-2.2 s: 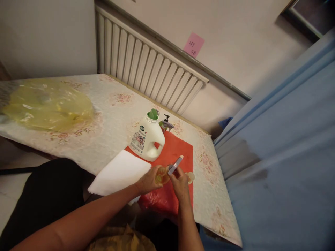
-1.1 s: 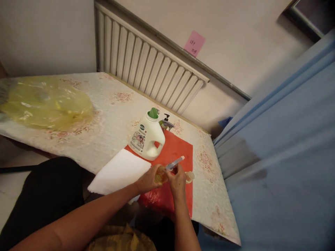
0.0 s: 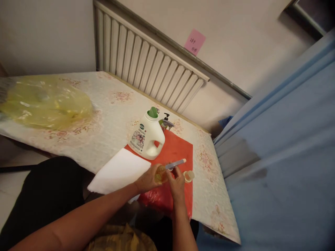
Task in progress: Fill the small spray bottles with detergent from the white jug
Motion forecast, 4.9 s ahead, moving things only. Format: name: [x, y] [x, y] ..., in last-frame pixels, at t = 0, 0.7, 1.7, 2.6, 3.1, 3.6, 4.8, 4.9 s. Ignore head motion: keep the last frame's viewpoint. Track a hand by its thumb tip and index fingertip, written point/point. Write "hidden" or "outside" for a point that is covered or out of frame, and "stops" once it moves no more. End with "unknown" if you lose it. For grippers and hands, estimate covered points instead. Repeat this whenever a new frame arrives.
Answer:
yellow transparent spray bottle: [161, 174] [161, 175] [161, 175] [160, 174] [171, 174] [171, 168] stops
gray spray head with peach trigger: [175, 164] [175, 164] [175, 164] [174, 163] [185, 164] [184, 156] [180, 156] [180, 155]
left hand: [163, 182]/[163, 166] [163, 182]/[163, 167] [164, 181]/[163, 166] [147, 167]/[148, 169] stops
right hand: [167, 170]/[168, 165] [166, 168]/[169, 167] [167, 169]/[169, 167] [160, 171]/[166, 168] [172, 171]/[176, 169] [172, 166]/[176, 159] [174, 162]/[177, 161] [174, 161]/[177, 161]

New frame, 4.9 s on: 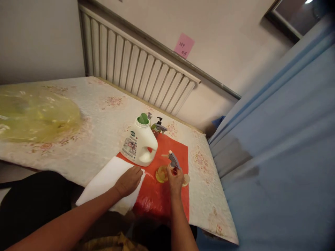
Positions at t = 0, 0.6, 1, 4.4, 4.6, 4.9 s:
yellow transparent spray bottle: [163, 174] [182, 156] [190, 144] [186, 144] stops
gray spray head with peach trigger: [174, 160] [196, 144] [201, 135] [194, 135] stops
pink transparent spray bottle: [157, 134] [157, 134] [157, 134] [169, 158] [164, 166] [155, 179]
gray spray head with green trigger: [161, 128] [161, 128] [161, 128] [181, 149] [177, 155] [170, 165]
left hand: [139, 176]/[140, 178] [139, 175]/[142, 176] [139, 175]/[143, 172] [138, 176]/[141, 177] [139, 175]/[141, 177] [145, 185]/[148, 170]
right hand: [169, 167]/[171, 166] [189, 149]/[188, 149] [195, 138]/[194, 139] [165, 159]/[173, 156] unknown

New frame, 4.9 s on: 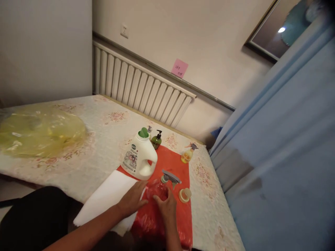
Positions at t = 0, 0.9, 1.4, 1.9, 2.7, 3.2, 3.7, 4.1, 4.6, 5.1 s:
pink transparent spray bottle: [156, 193] [155, 204] [153, 207] [153, 212] [151, 217] [148, 217] [145, 217] [139, 215] [128, 210] [127, 196]
gray spray head with green trigger: [171, 177] [176, 187] [174, 185] [171, 183] [176, 179] [188, 176] [190, 176] [185, 169] [163, 179] [158, 182]
left hand: [145, 200]/[149, 184] [152, 217]/[155, 188] [151, 225]/[153, 191] [151, 228]/[157, 195] [151, 232]/[158, 201] [147, 231]/[155, 200] [145, 230]/[153, 199] [139, 226]/[146, 199] [130, 219]/[136, 194] [126, 208]/[141, 183]
right hand: [157, 194]/[165, 184] [165, 188]/[164, 187] [164, 187]/[161, 186] [164, 188]/[161, 185] [173, 182]/[170, 181] [186, 179]/[183, 176] [188, 178]/[185, 175] [180, 172]/[178, 173] [160, 185]/[161, 184] [158, 180]/[161, 176]

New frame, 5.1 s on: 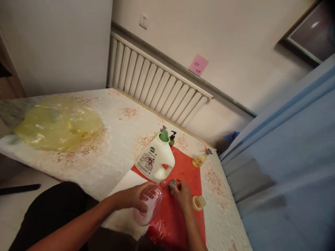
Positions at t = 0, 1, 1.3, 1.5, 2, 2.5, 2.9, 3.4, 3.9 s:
white detergent jug: [155, 159] [152, 155] [148, 152] [150, 143] [180, 144] [189, 185] [185, 196] [181, 198] [181, 195]
pink transparent spray bottle: [148, 204] [142, 191] [141, 192] [140, 192] [146, 177] [150, 166] [151, 167] stops
left hand: [147, 215]/[159, 188] [134, 199]/[154, 184] [134, 200]/[151, 187] [134, 199]/[150, 186] unknown
right hand: [173, 184]/[175, 180] [161, 161]/[164, 163] [158, 156]/[161, 156] [160, 149]/[163, 150] [193, 151]/[199, 154] [202, 182]/[210, 188] [193, 193]/[197, 194] [188, 192]/[195, 195] [187, 187]/[193, 190]

